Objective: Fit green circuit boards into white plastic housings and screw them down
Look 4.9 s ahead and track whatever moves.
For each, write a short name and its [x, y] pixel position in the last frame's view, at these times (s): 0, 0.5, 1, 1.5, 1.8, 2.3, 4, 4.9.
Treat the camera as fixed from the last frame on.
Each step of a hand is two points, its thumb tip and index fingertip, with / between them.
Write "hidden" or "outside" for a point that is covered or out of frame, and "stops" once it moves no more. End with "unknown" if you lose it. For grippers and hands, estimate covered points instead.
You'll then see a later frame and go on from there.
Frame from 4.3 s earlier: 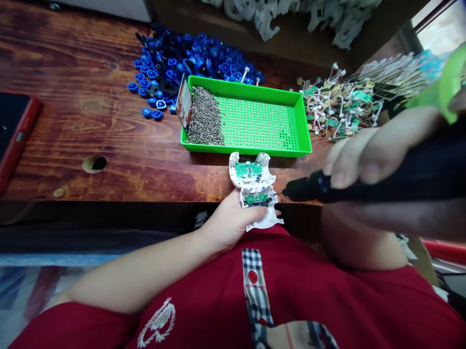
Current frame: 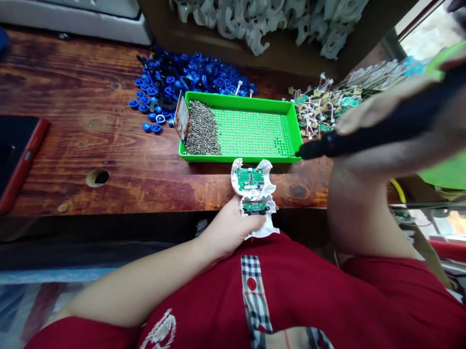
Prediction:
black electric screwdriver: [393, 124] [377, 62] [376, 58] [370, 103] [321, 111] [310, 117] [360, 64] hidden
left hand: [272, 221]/[271, 198] [273, 222]/[270, 195] [273, 220]/[268, 192] [273, 214]/[270, 198] [272, 217]/[271, 195] [273, 218]/[265, 191] [274, 221]/[271, 195] [268, 222]/[269, 194]
right hand: outside/[460, 79] [347, 63]/[340, 67] [347, 62]/[338, 70] unknown

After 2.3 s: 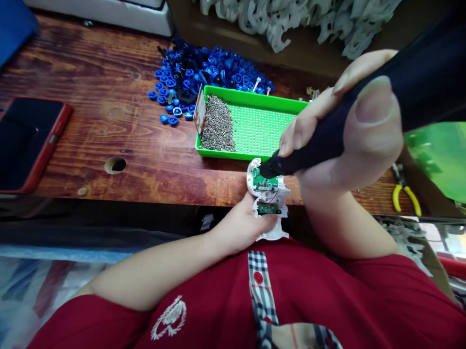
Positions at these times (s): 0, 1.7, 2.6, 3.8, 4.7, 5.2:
black electric screwdriver: [357, 116] [399, 67] [385, 177] [403, 92] [383, 65] [385, 119]

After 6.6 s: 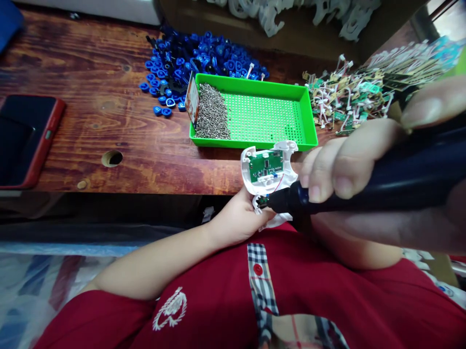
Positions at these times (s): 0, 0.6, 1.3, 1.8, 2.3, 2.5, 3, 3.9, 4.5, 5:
black electric screwdriver: [390, 181] hidden hidden outside stops
white plastic housing with two circuit boards: [269, 187] [261, 181] [274, 191] [280, 195] [279, 194] [284, 197] [279, 196] [283, 191] [283, 192] [284, 188]
left hand: [284, 210]/[282, 189] [286, 201]/[271, 167] [290, 209]/[281, 184] [284, 217]/[279, 182] [280, 215]/[280, 178] [283, 219]/[288, 180] [281, 219]/[285, 183] [280, 222]/[287, 193] [273, 226]/[282, 202] [274, 215]/[285, 191]

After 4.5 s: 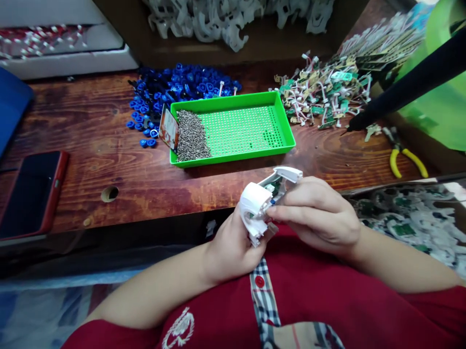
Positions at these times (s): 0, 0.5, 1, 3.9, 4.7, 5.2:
white plastic housing with two circuit boards: [264, 203] [266, 197] [266, 191] hidden hidden hidden
white plastic housing: hidden hidden hidden hidden [238, 87] [243, 176]
left hand: [264, 236]/[267, 211] [263, 225]/[269, 200] [256, 210]/[266, 194] unknown
right hand: [281, 219]/[271, 214] [291, 202]/[299, 180] [293, 219]/[279, 189] unknown

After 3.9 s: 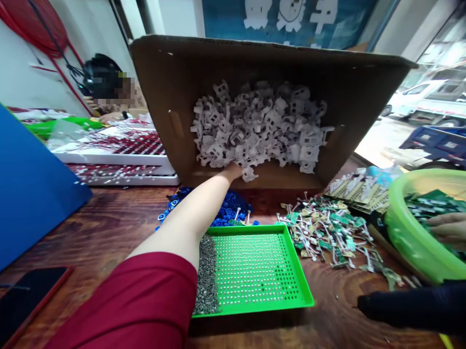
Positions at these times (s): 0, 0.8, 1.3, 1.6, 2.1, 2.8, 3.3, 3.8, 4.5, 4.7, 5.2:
white plastic housing: hidden [264, 251] outside outside outside outside outside outside outside outside outside

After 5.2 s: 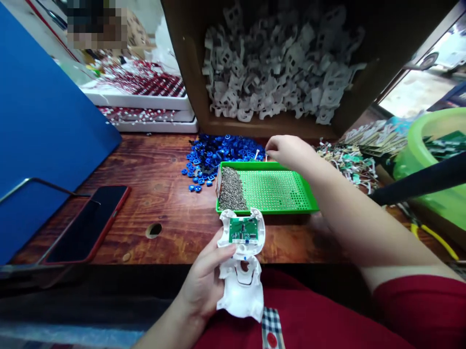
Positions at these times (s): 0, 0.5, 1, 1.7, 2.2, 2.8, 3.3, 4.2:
white plastic housing: [242, 262] [230, 253] [242, 242] [268, 246] [269, 245] [237, 242] [262, 192] [267, 186]
square green circuit board: [243, 230] [224, 225] [234, 219] [262, 220] [262, 220] [232, 218] [258, 177] [267, 174]
blue plastic button: hidden hidden hidden [272, 256] [269, 255] [238, 250] [262, 201] [266, 192]
narrow green circuit board with wire: hidden hidden hidden hidden hidden hidden [284, 142] [295, 155]
left hand: [239, 248]/[241, 229] [226, 262]/[222, 232] [250, 272]/[230, 224] [290, 272]/[261, 221] [285, 259]/[265, 227] [256, 258]/[240, 230] [285, 204]/[271, 183] [283, 191]/[272, 177]
right hand: [269, 156]/[269, 157] [243, 152]/[247, 149] [247, 157]/[247, 152] [283, 265]/[278, 255] [310, 225]/[304, 218] [253, 159]/[259, 160] [284, 142]/[281, 135] [300, 153]/[296, 150]

